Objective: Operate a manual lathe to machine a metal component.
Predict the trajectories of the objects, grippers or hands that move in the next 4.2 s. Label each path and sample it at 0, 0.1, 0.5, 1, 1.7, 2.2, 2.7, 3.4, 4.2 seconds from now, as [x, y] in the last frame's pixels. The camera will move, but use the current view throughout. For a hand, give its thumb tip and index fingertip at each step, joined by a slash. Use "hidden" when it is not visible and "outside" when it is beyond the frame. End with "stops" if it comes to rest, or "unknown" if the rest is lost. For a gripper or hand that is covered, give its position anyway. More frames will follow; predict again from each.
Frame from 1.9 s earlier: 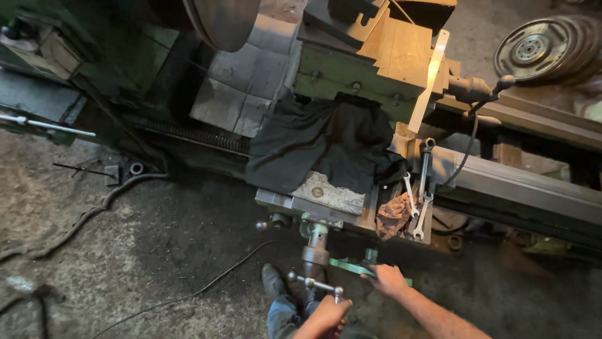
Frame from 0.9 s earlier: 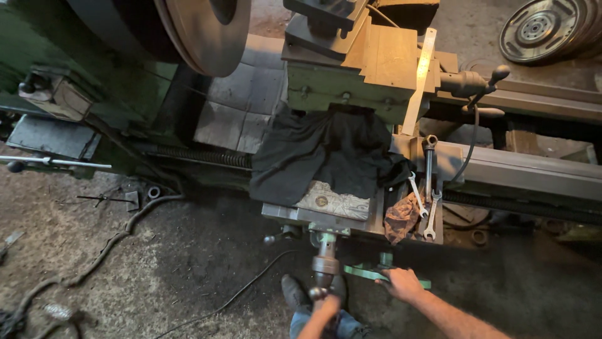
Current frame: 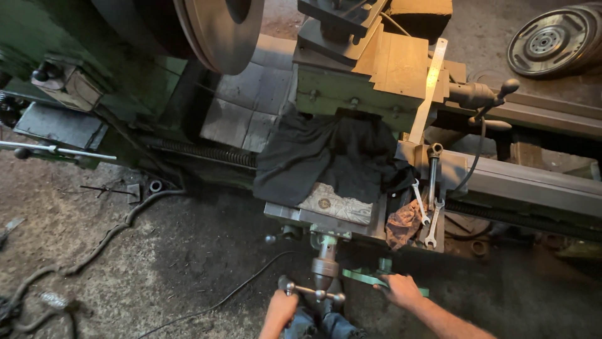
chrome ball-ended crank handle: [316, 293] [317, 293] [322, 293] [327, 299] [314, 301] [314, 305] [300, 307] [313, 308] [314, 299]
left hand: [294, 294]/[294, 303] [293, 291]/[289, 293] [337, 298]/[337, 303] [348, 318]/[342, 324] [302, 291]/[293, 287] [356, 324]/[350, 330] [276, 311]/[272, 317] [352, 324]/[346, 337] [323, 300]/[315, 297]
right hand: [373, 287]/[379, 281] [373, 286]/[379, 280] [374, 287]/[380, 281] [374, 288]/[382, 283] [372, 292]/[377, 285] [371, 295]/[375, 288] [367, 300]/[371, 291] [368, 298]/[374, 293] [371, 293]/[377, 287]

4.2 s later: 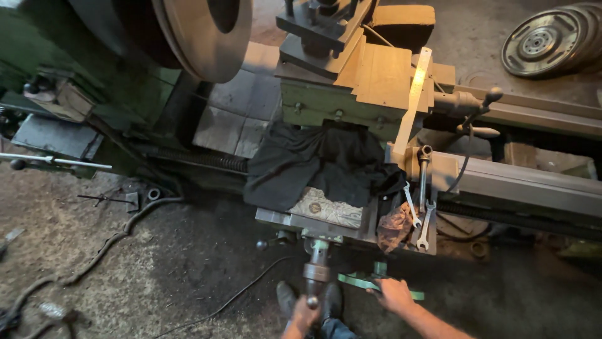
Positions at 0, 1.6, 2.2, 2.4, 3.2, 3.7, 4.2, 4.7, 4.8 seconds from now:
chrome ball-ended crank handle: [312, 300] [308, 292] [318, 294] [310, 293] [311, 290] [314, 287] [304, 289] [307, 304] [303, 308]
left hand: [321, 302]/[313, 299] [296, 305]/[292, 310] [350, 312]/[346, 318] [305, 314]/[304, 314] [297, 306]/[295, 308] [346, 304]/[343, 305] [285, 299]/[282, 304] [335, 333]/outside [342, 332]/outside
right hand: [366, 292]/[373, 286] [369, 285]/[370, 264] [369, 292]/[367, 279] [372, 292]/[369, 282] [371, 308]/[366, 299] [373, 311]/[368, 299] [370, 313]/[366, 303] [361, 330]/[359, 322] [357, 336]/[354, 327]

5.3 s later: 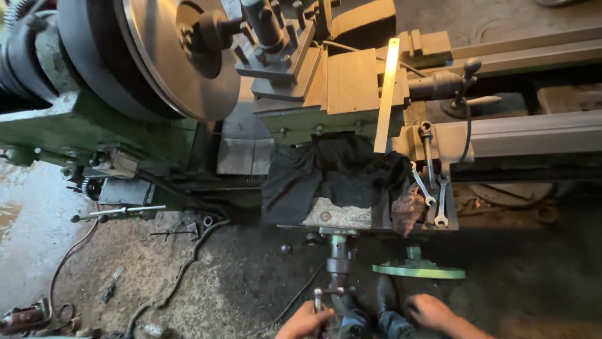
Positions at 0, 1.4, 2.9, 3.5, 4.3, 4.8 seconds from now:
left hand: [330, 310]/[325, 318] [325, 312]/[324, 305] unknown
right hand: [409, 311]/[408, 306] [379, 315]/[376, 299] outside outside outside outside

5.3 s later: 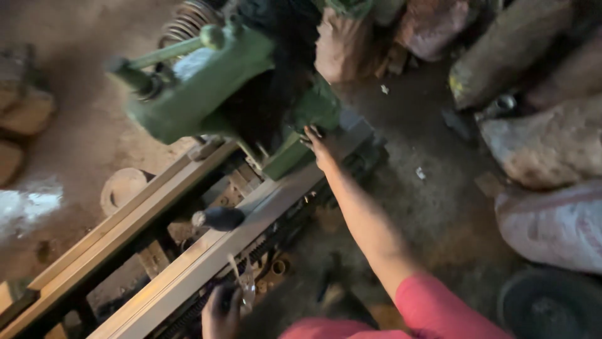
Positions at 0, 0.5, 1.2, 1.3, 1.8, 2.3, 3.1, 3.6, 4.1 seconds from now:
clear safety glasses: [245, 284] [248, 335] outside outside outside outside outside hidden hidden
left hand: [238, 291]/[235, 286] outside outside outside outside outside outside unknown
right hand: [307, 131]/[309, 126] [268, 251]/[267, 248] outside outside outside outside outside outside outside

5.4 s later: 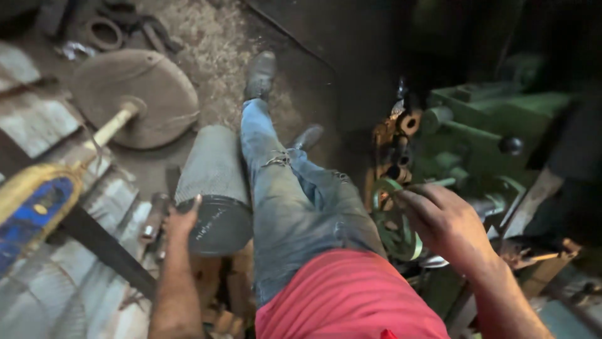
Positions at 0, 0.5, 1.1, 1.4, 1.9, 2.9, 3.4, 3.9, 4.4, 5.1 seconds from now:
gray mesh cylinder with black lid: [214, 196] [220, 181] [221, 177] [212, 177] [223, 165] [203, 140] [205, 153] [202, 156] [206, 164] [206, 164]
left hand: [201, 197]/[169, 200] [241, 180]/[203, 173] [251, 191]/[256, 175] [226, 191]/[223, 166] [223, 167]/[212, 143] [184, 176]/[151, 177] [202, 156]/[166, 155] [201, 160]/[167, 159] [169, 164]/[168, 164] [171, 178]/[166, 184]
right hand: [406, 210]/[400, 190] [390, 213]/[377, 190] [383, 226]/[378, 205] [385, 225]/[382, 201] [381, 228]/[377, 206] [375, 210]/[363, 188] [363, 214]/[355, 194] [363, 210]/[355, 191] [363, 198]/[357, 181] [373, 207]/[357, 181]

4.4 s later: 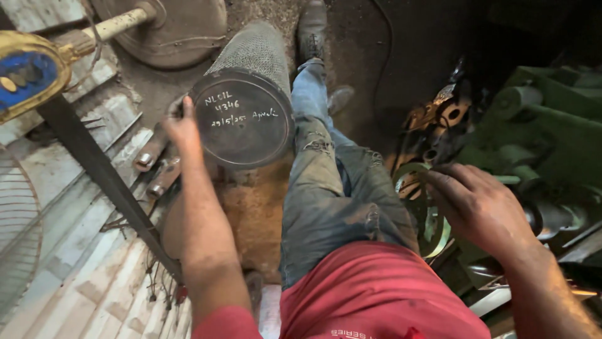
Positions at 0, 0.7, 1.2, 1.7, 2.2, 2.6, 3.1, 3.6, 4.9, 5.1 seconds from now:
chrome ball-ended crank handle: outside outside outside outside outside [568, 244] outside outside outside outside
left hand: [185, 98]/[183, 98] [181, 116]/[173, 120] [265, 65]/[244, 57] [401, 157]/[395, 139] [451, 236]/[436, 223] [502, 198]/[500, 178] outside outside outside outside
right hand: [430, 195]/[428, 175] [441, 208]/[432, 175] [457, 202]/[475, 176] [567, 287]/[576, 267] outside [497, 208]/[519, 222] outside outside [564, 297]/[580, 260] [553, 291]/[580, 250]

